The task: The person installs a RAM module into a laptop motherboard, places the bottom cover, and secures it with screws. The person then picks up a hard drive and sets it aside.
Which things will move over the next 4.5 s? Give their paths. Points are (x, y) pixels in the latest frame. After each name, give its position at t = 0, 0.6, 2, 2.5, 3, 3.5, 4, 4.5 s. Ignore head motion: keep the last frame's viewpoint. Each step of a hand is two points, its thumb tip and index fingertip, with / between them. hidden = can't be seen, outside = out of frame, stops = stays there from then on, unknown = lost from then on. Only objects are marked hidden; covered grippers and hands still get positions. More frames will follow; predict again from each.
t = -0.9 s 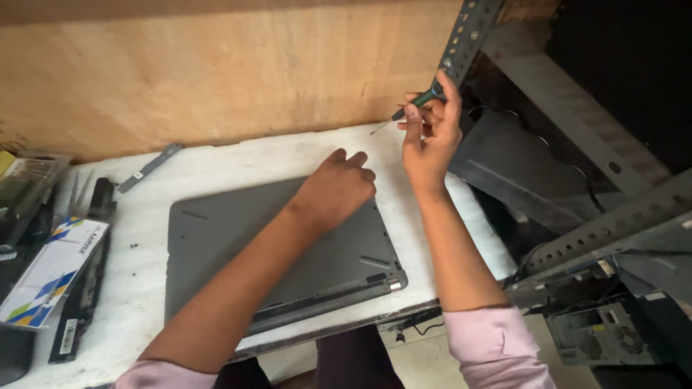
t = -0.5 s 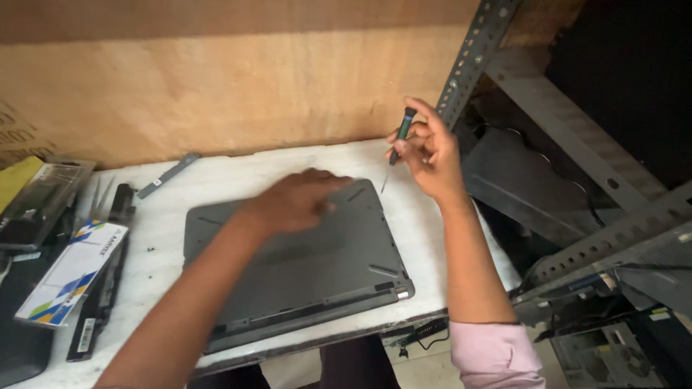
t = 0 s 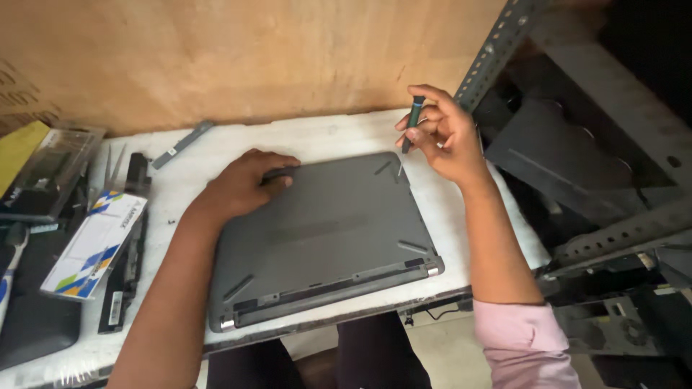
green and black precision screwdriver: (410, 134) (408, 137) (411, 139) (403, 146) (410, 149) (410, 146) (411, 151) (417, 138)
left hand: (287, 183)/(293, 164) (288, 187)/(294, 166) (285, 187)/(290, 167) (285, 185)/(292, 167) (288, 186)/(294, 166) (288, 185)/(294, 167) (290, 188)/(295, 169) (243, 170)/(246, 157)
right hand: (407, 131)/(412, 91) (405, 134)/(410, 95) (421, 119)/(417, 97) (414, 119)/(409, 105) (406, 135)/(419, 109) (414, 141)/(421, 108) (412, 146)/(420, 117) (421, 127)/(439, 100)

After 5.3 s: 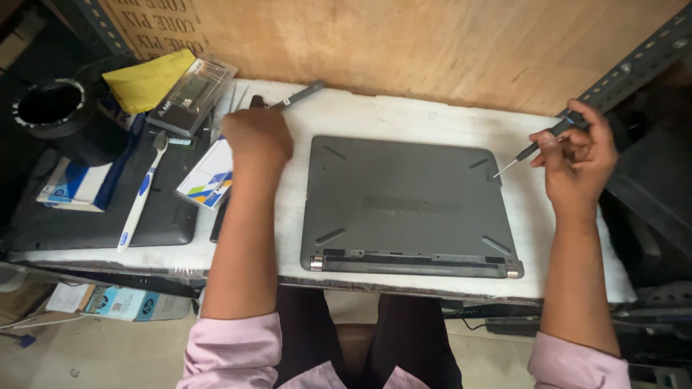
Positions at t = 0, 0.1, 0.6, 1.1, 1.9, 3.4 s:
green and black precision screwdriver: (536, 146) (537, 145) (539, 145) (539, 146) (500, 118) (451, 101)
tiny black screw: hidden hidden hidden (358, 177) hidden (390, 109)
left hand: (274, 133)/(272, 134) (278, 130)/(278, 135) (334, 166)/(336, 159) (349, 178)/(355, 172) (375, 141)/(380, 135) (377, 114)/(385, 106)
right hand: (542, 131)/(569, 108) (540, 130)/(569, 108) (543, 132)/(572, 108) (545, 131)/(573, 108) (513, 114)/(550, 90) (463, 104)/(485, 88)

